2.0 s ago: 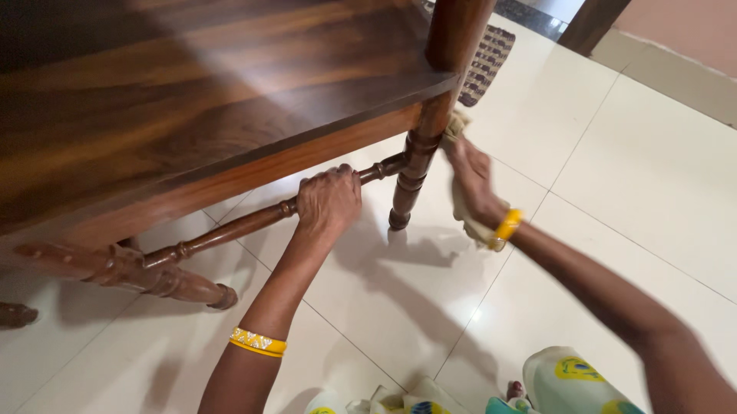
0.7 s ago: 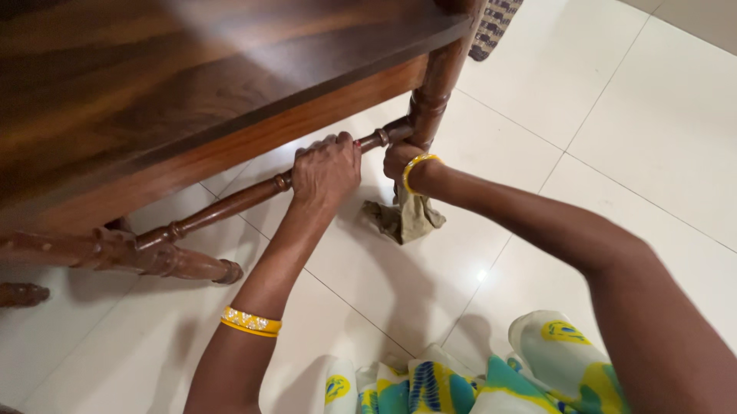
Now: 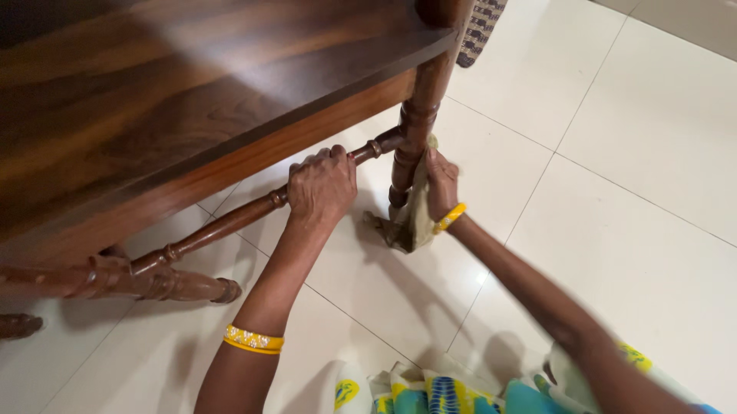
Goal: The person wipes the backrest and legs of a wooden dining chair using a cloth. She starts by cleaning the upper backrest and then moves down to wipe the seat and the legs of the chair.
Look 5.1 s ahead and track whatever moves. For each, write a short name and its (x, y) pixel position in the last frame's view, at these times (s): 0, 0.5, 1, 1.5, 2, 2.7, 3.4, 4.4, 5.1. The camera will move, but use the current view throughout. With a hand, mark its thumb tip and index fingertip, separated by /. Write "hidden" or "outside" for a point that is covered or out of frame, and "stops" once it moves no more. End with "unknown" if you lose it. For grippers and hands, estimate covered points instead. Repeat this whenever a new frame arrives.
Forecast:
olive-green cloth: (412, 216) (413, 209) (409, 205) (408, 223) (395, 243) (395, 246) (424, 243) (412, 232) (402, 236)
wooden dining chair: (242, 121) (247, 136) (250, 141) (252, 153) (252, 148) (245, 153) (237, 149) (247, 148) (239, 143)
left hand: (351, 156)/(337, 167) (356, 160)/(342, 174) (356, 158)/(343, 168) (355, 168)/(340, 187) (354, 161)/(340, 172) (357, 155)/(340, 166) (345, 154)/(332, 169) stops
right hand: (434, 150)/(418, 145) (412, 136)/(404, 139) (424, 187)/(419, 177) (398, 182)/(396, 173) (398, 222)/(400, 216) (383, 213)/(385, 201) (447, 218)/(435, 203) (392, 227)/(393, 206) (398, 228)/(394, 214)

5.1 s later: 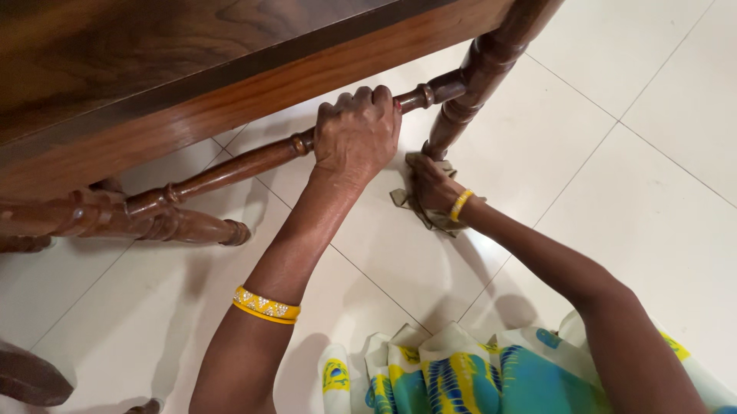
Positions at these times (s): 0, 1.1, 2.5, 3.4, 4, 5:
olive-green cloth: (428, 198) (433, 199) (436, 194) (452, 184) (518, 176) (473, 164)
wooden dining chair: (265, 69) (273, 66) (219, 24) (219, 76) (221, 39) (221, 39)
left hand: (392, 103)/(374, 115) (391, 103)/(373, 116) (399, 99)/(381, 113) (413, 81)/(397, 78) (462, 187)/(474, 123) (420, 105)/(434, 106)
right hand: (425, 189)/(423, 172) (448, 163)/(449, 147) (467, 139)/(448, 138) (432, 197)/(439, 182) (532, 134)/(519, 146) (517, 143)/(504, 121)

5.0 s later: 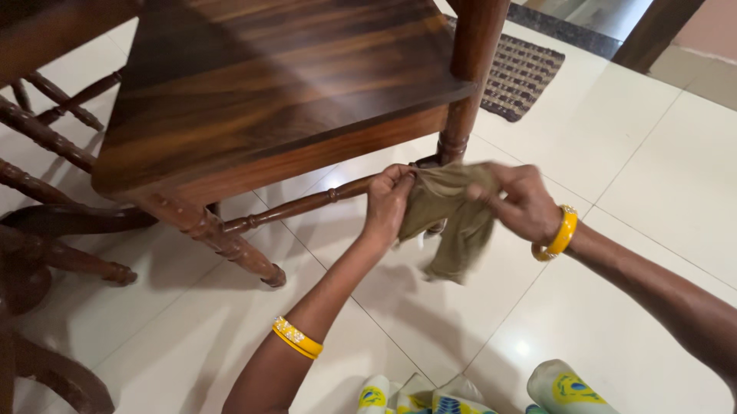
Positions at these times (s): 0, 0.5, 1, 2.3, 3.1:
olive-green cloth: (449, 213) (434, 151) (420, 166) (529, 85) (568, 27)
wooden dining chair: (294, 109) (294, 109) (309, 97) (364, 98) (415, 73)
left hand: (412, 174)/(422, 174) (366, 54)/(369, 32) (225, 175)/(215, 142) (226, 111)/(212, 101) (421, 120)/(358, 135)
right hand: (470, 193)/(465, 181) (411, 83)/(406, 69) (403, 116)/(394, 90) (545, 44)/(529, 44) (578, 36)/(568, 23)

